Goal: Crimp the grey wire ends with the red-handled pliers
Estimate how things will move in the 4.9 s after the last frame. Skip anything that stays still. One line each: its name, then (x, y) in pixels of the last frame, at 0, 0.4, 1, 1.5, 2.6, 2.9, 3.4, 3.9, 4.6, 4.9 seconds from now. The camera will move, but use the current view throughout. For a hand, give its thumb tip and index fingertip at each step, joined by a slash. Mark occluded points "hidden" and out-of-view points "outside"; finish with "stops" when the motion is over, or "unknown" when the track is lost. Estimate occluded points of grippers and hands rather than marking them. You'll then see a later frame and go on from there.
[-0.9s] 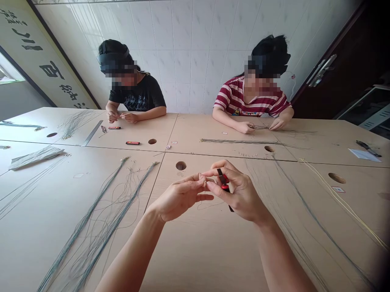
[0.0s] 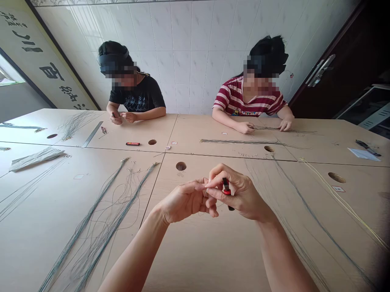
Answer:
red-handled pliers: (227, 191) (229, 182) (222, 180) (221, 182) (230, 182) (231, 181) (237, 183) (247, 178) (232, 184) (229, 185)
single thin grey wire: (205, 187) (205, 179) (204, 178) (204, 182) (199, 178) (190, 167) (189, 165) (211, 181) (206, 174) (191, 169)
left hand: (209, 184)/(215, 194) (201, 180)/(199, 191) (203, 174)/(205, 179) (206, 178)/(200, 186) (191, 186)/(185, 205) (162, 154)/(163, 185) (132, 132)/(153, 123) (210, 180)/(223, 217) (147, 145)/(171, 146) (159, 142)/(177, 136)
right hand: (210, 190)/(211, 192) (211, 181)/(210, 178) (209, 182)/(204, 171) (205, 184)/(203, 172) (216, 177)/(223, 185) (218, 177)/(224, 185) (222, 178)/(228, 187) (232, 171)/(234, 178) (217, 178)/(222, 185) (216, 180)/(221, 185)

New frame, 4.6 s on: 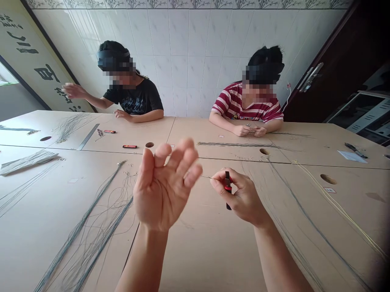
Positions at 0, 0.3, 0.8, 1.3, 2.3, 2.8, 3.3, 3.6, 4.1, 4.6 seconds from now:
red-handled pliers: (228, 187) (226, 188) (231, 187) (231, 186) (231, 187) (231, 185) (230, 185) (229, 185) (229, 184) (219, 184)
single thin grey wire: (203, 178) (188, 172) (213, 178) (213, 180) (212, 181) (210, 178) (211, 180) (211, 181) (210, 181) (197, 173)
left hand: (145, 150)/(168, 150) (157, 146)/(174, 140) (211, 170)/(215, 184) (206, 178)/(208, 185) (208, 179)/(209, 185) (205, 177)/(205, 184) (204, 181)/(205, 186) (205, 183)/(207, 189) (203, 183)/(204, 187) (192, 174)/(191, 178)
right hand: (214, 180)/(219, 188) (213, 183)/(217, 188) (218, 181)/(222, 188) (216, 181)/(221, 188) (216, 183)/(221, 189) (214, 182)/(216, 182) (216, 181)/(222, 187) (216, 181)/(220, 188) (214, 180)/(218, 185) (217, 176)/(213, 179)

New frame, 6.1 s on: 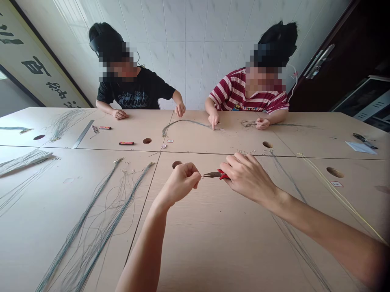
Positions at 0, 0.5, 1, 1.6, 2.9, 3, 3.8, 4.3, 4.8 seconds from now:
red-handled pliers: (220, 174) (220, 175) (220, 175) (220, 176) (223, 176) (223, 177) (223, 177) (229, 177) (232, 176)
single thin grey wire: (201, 176) (202, 176) (202, 177) (203, 179) (205, 179) (205, 180) (206, 180) (209, 182) (201, 179)
left hand: (196, 178)/(196, 183) (196, 178)/(196, 184) (196, 179)/(196, 184) (197, 180)/(197, 186) (200, 181)/(200, 186) (201, 181)/(200, 187) (201, 181)/(200, 187) (207, 185)/(207, 189) (196, 180)/(195, 187)
right hand: (224, 171)/(227, 173) (225, 169)/(227, 172) (224, 169)/(227, 173) (225, 169)/(226, 175) (231, 168)/(230, 174) (230, 168)/(229, 174) (231, 169)/(231, 176) (234, 169)/(237, 178) (238, 168)/(240, 177)

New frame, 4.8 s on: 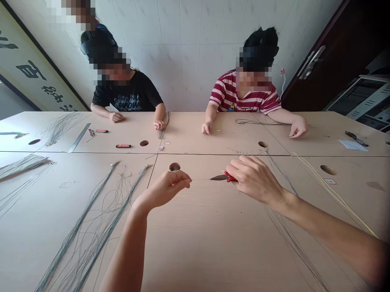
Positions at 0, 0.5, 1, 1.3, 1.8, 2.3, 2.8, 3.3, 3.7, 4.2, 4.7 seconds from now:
red-handled pliers: (227, 177) (223, 181) (234, 181) (217, 198) (214, 185) (217, 183) (230, 184) (227, 180) (228, 177) stops
single thin grey wire: (196, 180) (200, 182) (184, 179) (189, 184) (197, 189) (197, 190) (198, 182) (204, 178) (210, 177) (207, 167) (210, 168)
left hand: (191, 182)/(191, 188) (186, 163)/(179, 170) (165, 158)/(159, 162) (171, 158)/(166, 168) (178, 160)/(173, 175) (182, 162)/(178, 180) (182, 159)/(179, 171) (200, 163)/(203, 164) (208, 173)/(204, 184) (205, 167)/(203, 175) (208, 169)/(206, 176)
right hand: (233, 169)/(235, 177) (229, 173)/(231, 181) (232, 182)/(240, 188) (205, 203)/(220, 210) (195, 188)/(207, 197) (195, 189)/(206, 196) (211, 183)/(220, 191) (213, 181)/(218, 186) (214, 177)/(218, 182) (223, 176)/(233, 184) (226, 177)/(234, 184)

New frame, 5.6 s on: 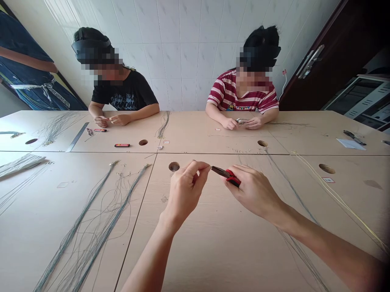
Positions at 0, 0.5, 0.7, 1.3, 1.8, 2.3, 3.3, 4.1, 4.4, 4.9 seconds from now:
red-handled pliers: (229, 175) (229, 175) (233, 175) (230, 179) (227, 187) (228, 187) (230, 185) (236, 187) (239, 184) (236, 188)
single thin grey wire: (210, 167) (211, 167) (210, 170) (205, 169) (200, 181) (200, 181) (195, 180) (210, 185) (202, 180) (198, 183)
left hand: (207, 169)/(209, 175) (208, 171)/(210, 175) (206, 175)/(209, 175) (179, 150)/(179, 155) (197, 152)/(196, 158) (202, 153)/(198, 160) (188, 152)/(185, 162) (205, 190)/(189, 198) (197, 181)/(189, 190) (178, 157)/(178, 175)
right hand: (228, 176)/(235, 185) (229, 178)/(237, 185) (232, 177)/(240, 184) (231, 182)/(236, 187) (233, 187)/(237, 194) (234, 188)/(238, 196) (234, 187)/(238, 193) (244, 188)/(246, 193) (245, 185)/(250, 192) (241, 189)/(247, 196)

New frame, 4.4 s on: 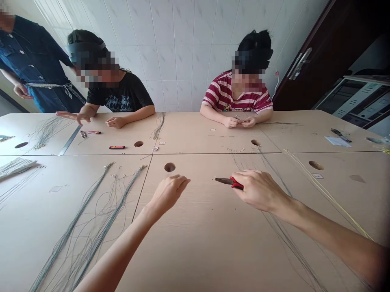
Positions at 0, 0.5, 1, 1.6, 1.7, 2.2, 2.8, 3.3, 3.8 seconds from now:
red-handled pliers: (232, 182) (230, 187) (234, 189) (230, 194) (230, 195) (228, 194) (228, 196) (241, 196) (250, 202)
single thin grey wire: (196, 180) (193, 183) (207, 190) (205, 195) (205, 196) (203, 196) (210, 198) (221, 195) (230, 200)
left hand: (191, 181)/(184, 190) (172, 157)/(172, 175) (202, 192)/(193, 203) (198, 195)/(185, 205) (197, 196)/(184, 206) (197, 200)/(195, 202) (212, 197)/(206, 205) (222, 196)/(216, 204) (236, 199)/(228, 208)
right hand: (238, 184)/(243, 190) (234, 188)/(240, 194) (240, 190)/(243, 194) (237, 195)/(241, 199) (236, 195)/(240, 199) (235, 194)/(237, 198) (233, 195)/(237, 201) (229, 191)/(223, 196) (234, 196)/(233, 206)

